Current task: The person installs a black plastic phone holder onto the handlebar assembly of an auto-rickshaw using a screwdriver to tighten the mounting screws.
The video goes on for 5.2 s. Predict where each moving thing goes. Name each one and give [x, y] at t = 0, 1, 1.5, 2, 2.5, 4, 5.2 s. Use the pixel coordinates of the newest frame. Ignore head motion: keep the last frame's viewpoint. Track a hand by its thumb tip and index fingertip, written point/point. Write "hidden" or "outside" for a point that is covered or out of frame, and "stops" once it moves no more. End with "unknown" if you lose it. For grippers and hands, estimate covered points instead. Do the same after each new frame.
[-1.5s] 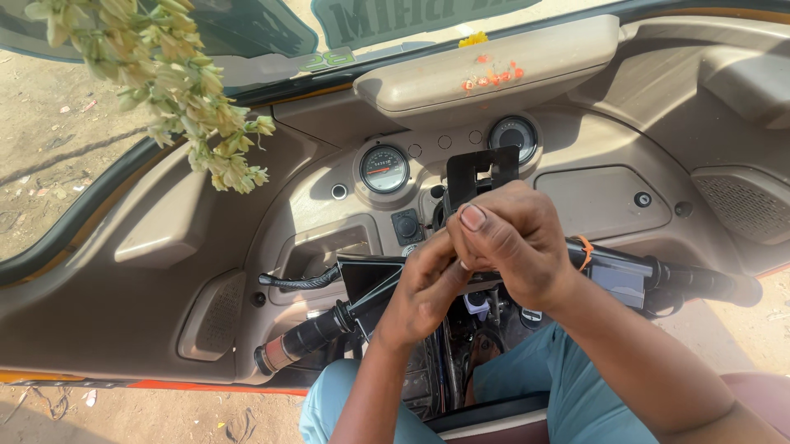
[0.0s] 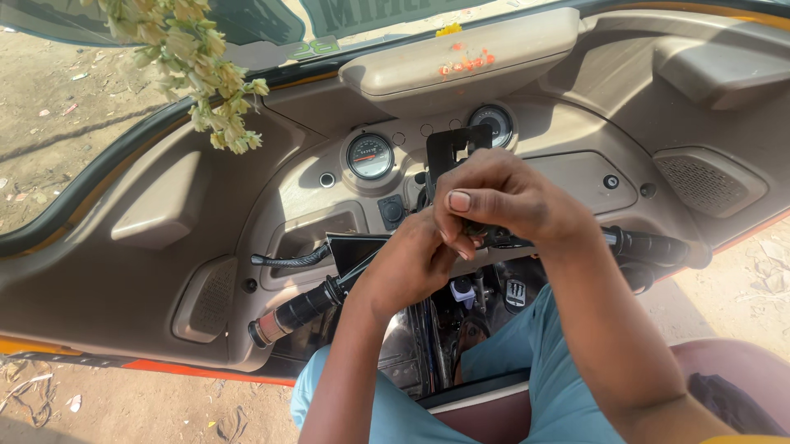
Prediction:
black plastic phone holder: [454, 166] [471, 172] [490, 176] [488, 165] [486, 152] [474, 178] [469, 168]
left hand: [463, 245]/[471, 245] [477, 243]/[470, 240] [480, 224]/[470, 214] [493, 207]/[480, 200] [495, 217]/[481, 191] [473, 242]/[483, 239] [485, 240]/[484, 225]
right hand: [453, 204]/[466, 239] [438, 215]/[484, 233] [455, 174]/[467, 214] [454, 159]/[485, 194] [460, 161]/[477, 202] [463, 221]/[508, 245] [452, 189]/[505, 225]

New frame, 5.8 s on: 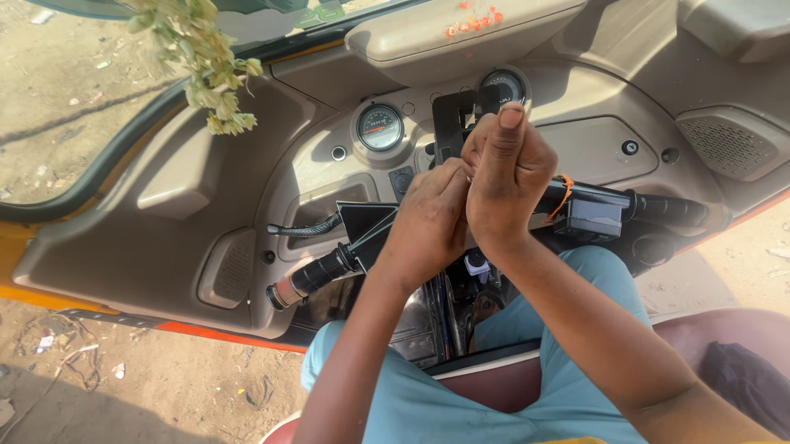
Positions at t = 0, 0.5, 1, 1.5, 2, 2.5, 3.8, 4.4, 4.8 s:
green-handled screwdriver: hidden [492, 181] [486, 165] [480, 151] [547, 159] [613, 167] [554, 162] [540, 165] [536, 169]
black plastic phone holder: [459, 130] [475, 166] [456, 129] [471, 153] [460, 138] [469, 159] stops
left hand: [473, 207]/[478, 185] [483, 189]/[465, 167] [476, 209]/[469, 179] [478, 186]/[466, 168] [485, 208]/[491, 159] [457, 207]/[440, 221] [441, 93]/[441, 111] [435, 90]/[442, 126] [433, 92]/[437, 127]
right hand: [515, 113]/[489, 164] [462, 138]/[480, 194] [493, 113]/[487, 183] [488, 54]/[454, 174] [497, 108]/[485, 174] [748, 42]/[679, 151] [479, 94]/[479, 114] [474, 89]/[476, 115] [473, 93]/[482, 116]

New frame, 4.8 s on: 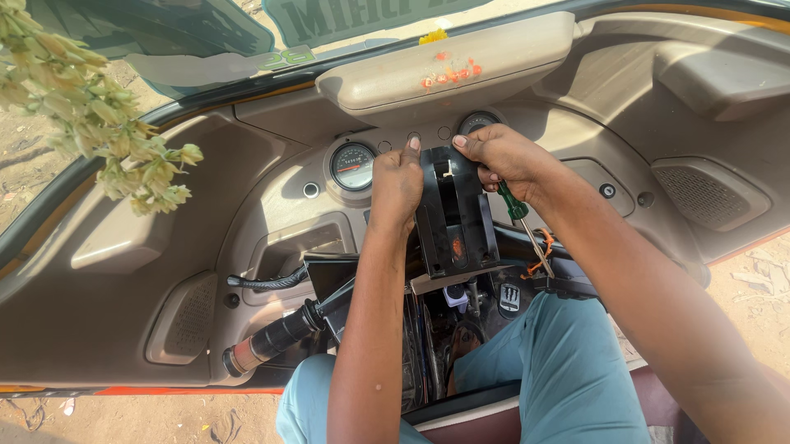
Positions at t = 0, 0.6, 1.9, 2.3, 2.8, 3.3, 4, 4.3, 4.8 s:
green-handled screwdriver: [521, 217] [567, 160] hidden [445, 157] [442, 158] [442, 156] [440, 155] [442, 160] [446, 169]
left hand: [414, 136]/[418, 173] [423, 155]/[426, 186] [415, 157]/[432, 187] [417, 157]/[425, 193] [419, 157]/[425, 195] [419, 157]/[430, 193] [420, 157]/[426, 195] [420, 158]/[431, 191] [459, 180]/[457, 149]
right hand: [455, 137]/[465, 161] [598, 42]/[564, 95] [451, 147]/[440, 169] [480, 128]/[460, 156] [469, 135]/[455, 161] [469, 138]/[455, 164] [465, 143]/[454, 168] [476, 134]/[457, 160] [456, 126]/[459, 130]

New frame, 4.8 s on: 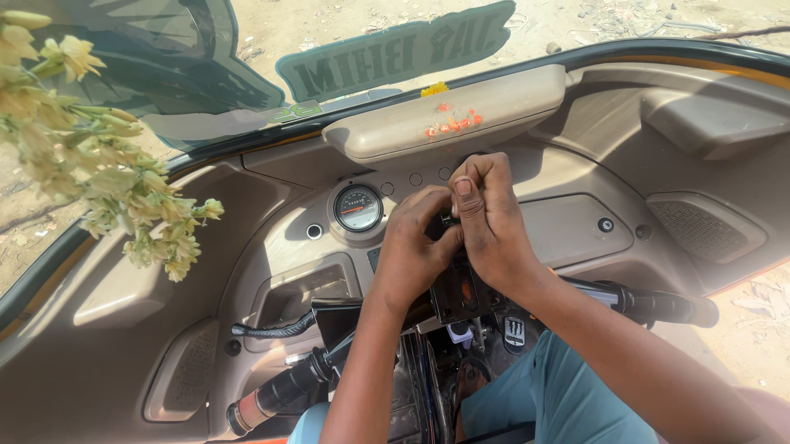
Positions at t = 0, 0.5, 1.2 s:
green-handled screwdriver: [449, 220] [458, 217] [464, 207]
left hand: [462, 228]/[459, 199] [458, 227]/[476, 210] [452, 221]/[474, 179]
right hand: [459, 181]/[461, 184] [469, 240]/[462, 210] [465, 228]/[479, 198]

